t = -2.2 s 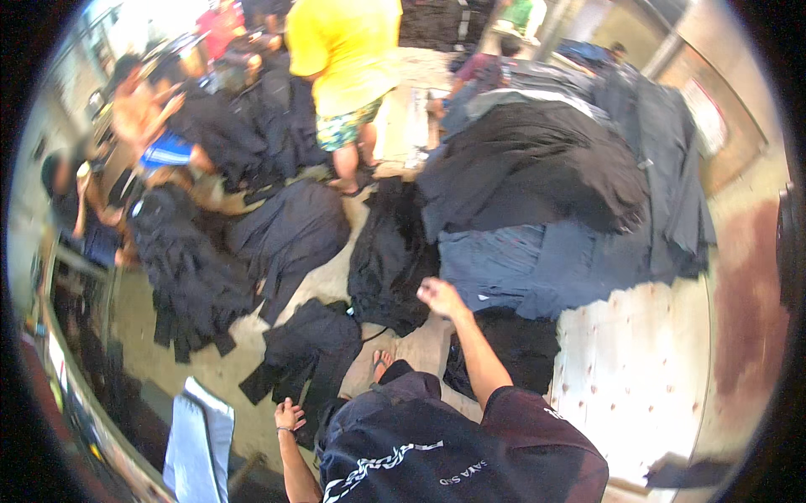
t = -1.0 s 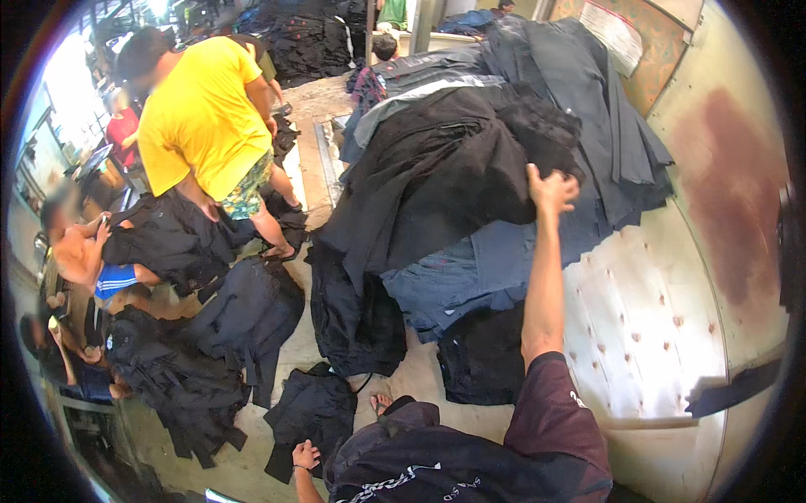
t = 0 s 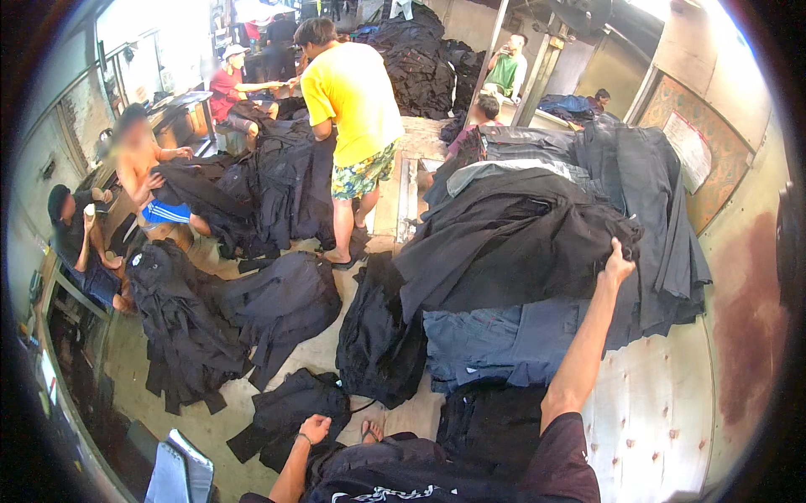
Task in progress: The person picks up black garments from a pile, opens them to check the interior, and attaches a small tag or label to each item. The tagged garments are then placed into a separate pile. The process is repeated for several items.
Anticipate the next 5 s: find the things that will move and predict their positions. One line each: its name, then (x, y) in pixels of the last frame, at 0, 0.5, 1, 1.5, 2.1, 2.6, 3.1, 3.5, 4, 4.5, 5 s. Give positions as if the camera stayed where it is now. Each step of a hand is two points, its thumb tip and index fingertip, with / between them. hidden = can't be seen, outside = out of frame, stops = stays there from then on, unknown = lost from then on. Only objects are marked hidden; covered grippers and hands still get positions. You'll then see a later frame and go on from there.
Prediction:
black trousers: (535, 239) (442, 312) (351, 426) (329, 438) (315, 453) (332, 413) (332, 404) (322, 392) (327, 389) (301, 419) (362, 407)
black trousers: hidden hidden hidden hidden hidden (238, 388) (245, 378) (244, 366) (229, 362) (218, 395) (235, 433)
left hand: (332, 418)/(327, 420) (392, 366)/(380, 310) (265, 447)/(272, 426) (296, 482)/(295, 458) (281, 456)/(288, 442) (279, 422)/(274, 394) (287, 402)/(271, 374) (273, 385)/(259, 357) (265, 383)/(258, 357) (239, 403)/(226, 385) (226, 417)/(214, 399)
right hand: (613, 238)/(621, 245) (381, 374)/(403, 346) (350, 481)/(366, 435) (311, 458)/(320, 432) (284, 476)/(286, 452) (337, 396)/(335, 381) (327, 371)/(317, 350) (333, 366)/(337, 349) (308, 356)/(318, 349) (291, 412)/(300, 402) (392, 425)/(400, 419)

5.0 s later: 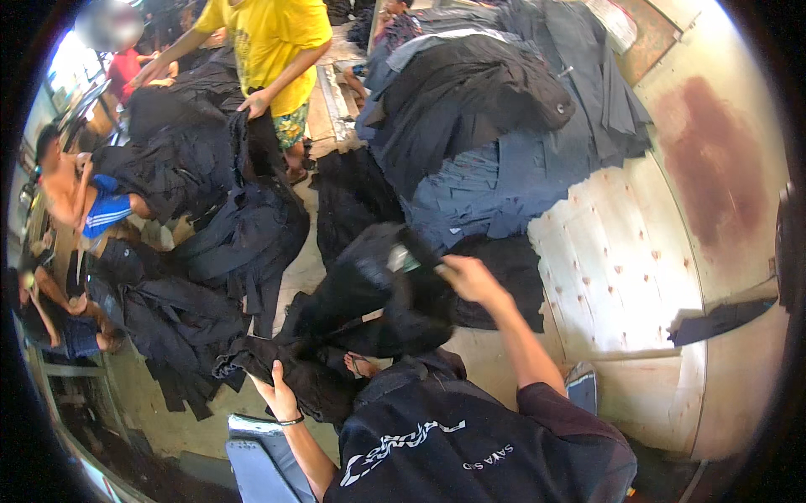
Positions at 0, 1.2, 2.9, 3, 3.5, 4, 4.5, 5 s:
black trousers: (384, 289) (491, 277) stops
black trousers: (290, 375) (374, 257) (361, 321) (361, 321) (348, 211) (362, 224) stops
left hand: (275, 361)/(251, 351) (380, 220)/(369, 214) (376, 315)/(350, 295) (375, 317)/(350, 298) (362, 366)/(358, 375) (365, 384)/(374, 394) (342, 406)/(358, 413) (322, 389)/(321, 394)
right hand: (440, 273)/(442, 266) (439, 216)/(431, 207) (374, 302)/(369, 291) (372, 303)/(367, 294) (355, 141)/(354, 137) (380, 233)/(368, 216) (444, 305)/(457, 314) (437, 334)/(445, 339)

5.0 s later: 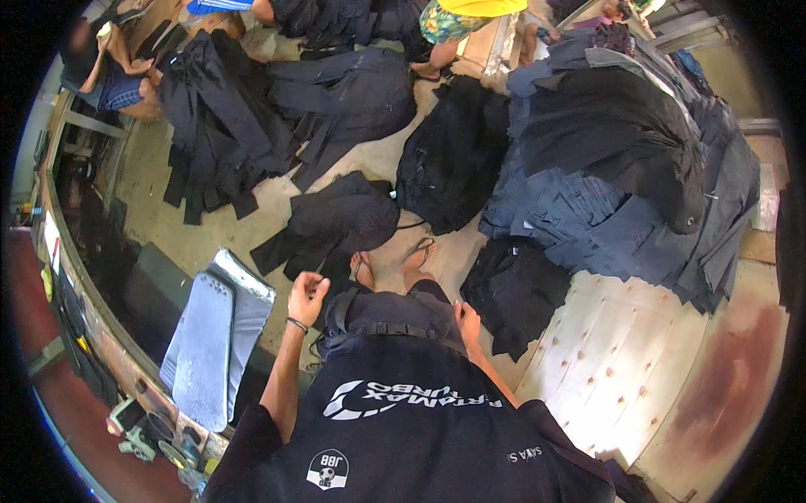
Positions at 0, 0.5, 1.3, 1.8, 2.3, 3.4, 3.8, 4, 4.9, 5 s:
black trousers: (615, 136) (615, 136) (618, 137) (613, 133) (624, 138) (400, 227) (388, 244) (398, 257) (437, 229) (438, 228)
left hand: (328, 279)/(323, 281) (432, 319)/(423, 309) (405, 275)/(391, 274) (381, 272)/(372, 280) (386, 260)/(381, 264) (425, 239)/(428, 232) (408, 259)/(410, 249) (407, 267)/(410, 257) (421, 263)/(431, 260) (421, 269)/(430, 264)
right hand: (456, 302)/(458, 311) (455, 317)/(450, 308) (694, 211)/(685, 222) (690, 208)/(677, 219) (707, 204)/(704, 207) (491, 363)/(484, 296) (437, 228)/(413, 233) (426, 244)/(420, 244) (510, 214)/(500, 233) (511, 212)/(501, 224)

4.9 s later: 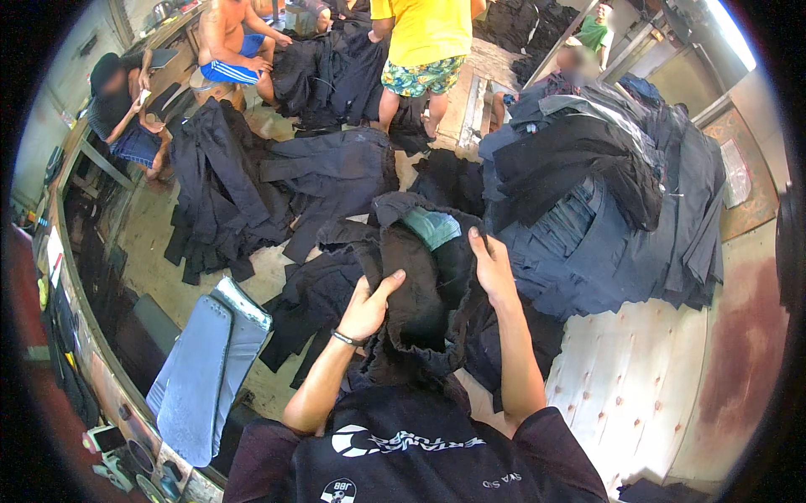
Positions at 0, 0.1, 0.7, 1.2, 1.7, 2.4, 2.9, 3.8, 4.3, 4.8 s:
black trousers: (422, 283) (423, 281) (394, 286) (391, 286) (465, 178) (460, 197) stops
black trousers: (343, 239) (342, 235) (319, 233) (315, 247) (344, 334) (352, 349) (366, 353) (376, 318) (427, 250) (392, 281)
left hand: (399, 275)/(408, 276) (398, 274)/(406, 275) (374, 272)/(378, 278) (360, 269)/(366, 276) (311, 330)/(305, 319) (364, 377)/(357, 378) (365, 388)/(367, 396) (366, 320)/(370, 317) (401, 247)/(412, 252) (367, 256)/(370, 267)
right hand: (471, 231)/(467, 253) (473, 230)/(468, 244) (408, 245)/(417, 221) (410, 270)/(422, 252) (508, 133)/(507, 126) (421, 290)/(423, 286) (360, 309)/(365, 298) (433, 289)/(413, 254) (411, 296)/(445, 234) (429, 253)/(426, 247)

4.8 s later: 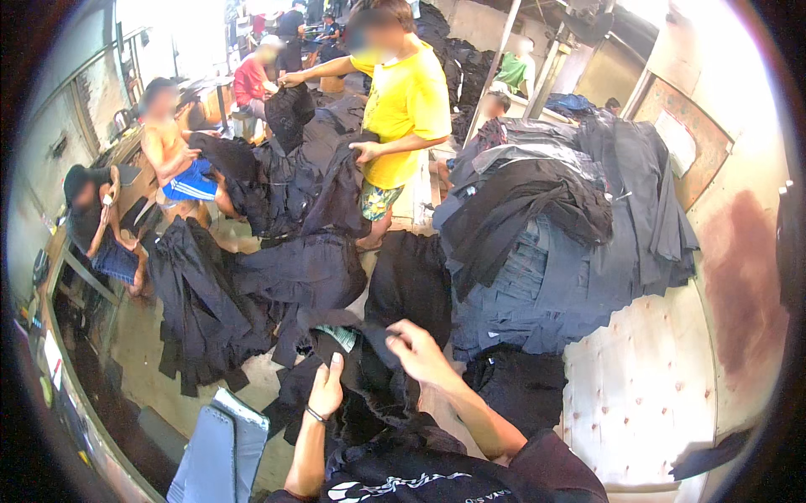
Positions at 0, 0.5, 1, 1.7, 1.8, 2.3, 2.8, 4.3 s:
black trousers: (363, 371) (383, 367) (376, 367) (374, 354) (376, 359) (423, 412) (453, 337) (412, 291)
black trousers: hidden hidden hidden hidden hidden (319, 411) (310, 389) (362, 384)
left hand: (335, 354)/(343, 362) (353, 368)/(351, 383) (328, 365)/(331, 381) (356, 351)/(356, 361) (367, 358)/(366, 368) (321, 390)/(321, 382) (306, 376)/(307, 365) (335, 358)/(335, 346)
right hand: (387, 341)/(385, 336) (384, 343)/(374, 306) (382, 334)/(375, 316) (379, 420)/(358, 396) (367, 427)/(345, 411) (413, 414)/(415, 410) (454, 343)/(465, 336) (382, 342)/(387, 341)

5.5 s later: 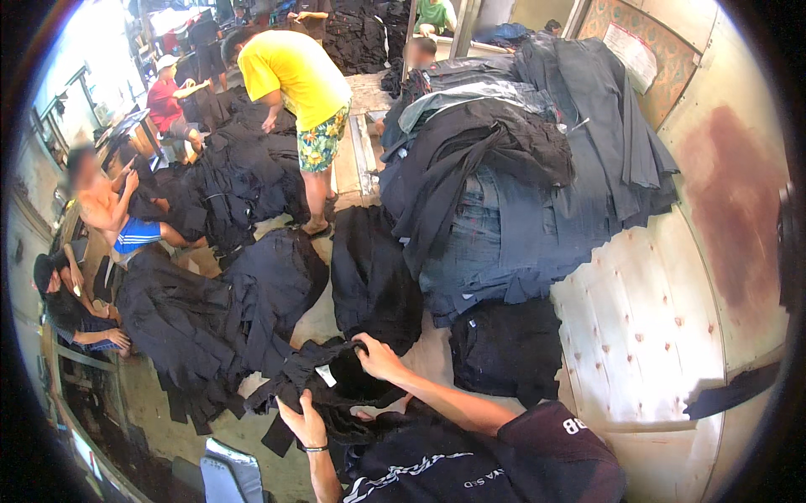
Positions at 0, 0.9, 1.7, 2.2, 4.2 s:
black trousers: (343, 377) (320, 387) (318, 438) (565, 336) (453, 414)
black trousers: hidden hidden (281, 429) (312, 406) (320, 385)
left hand: (301, 394)/(282, 387) (299, 378)/(290, 367) (276, 426)/(267, 417) (292, 401)/(281, 392) (286, 398)/(280, 379)
right hand: (357, 349)/(353, 339) (358, 359)/(356, 346) (374, 394)/(373, 382) (626, 310)/(627, 301) (332, 342)/(338, 339)

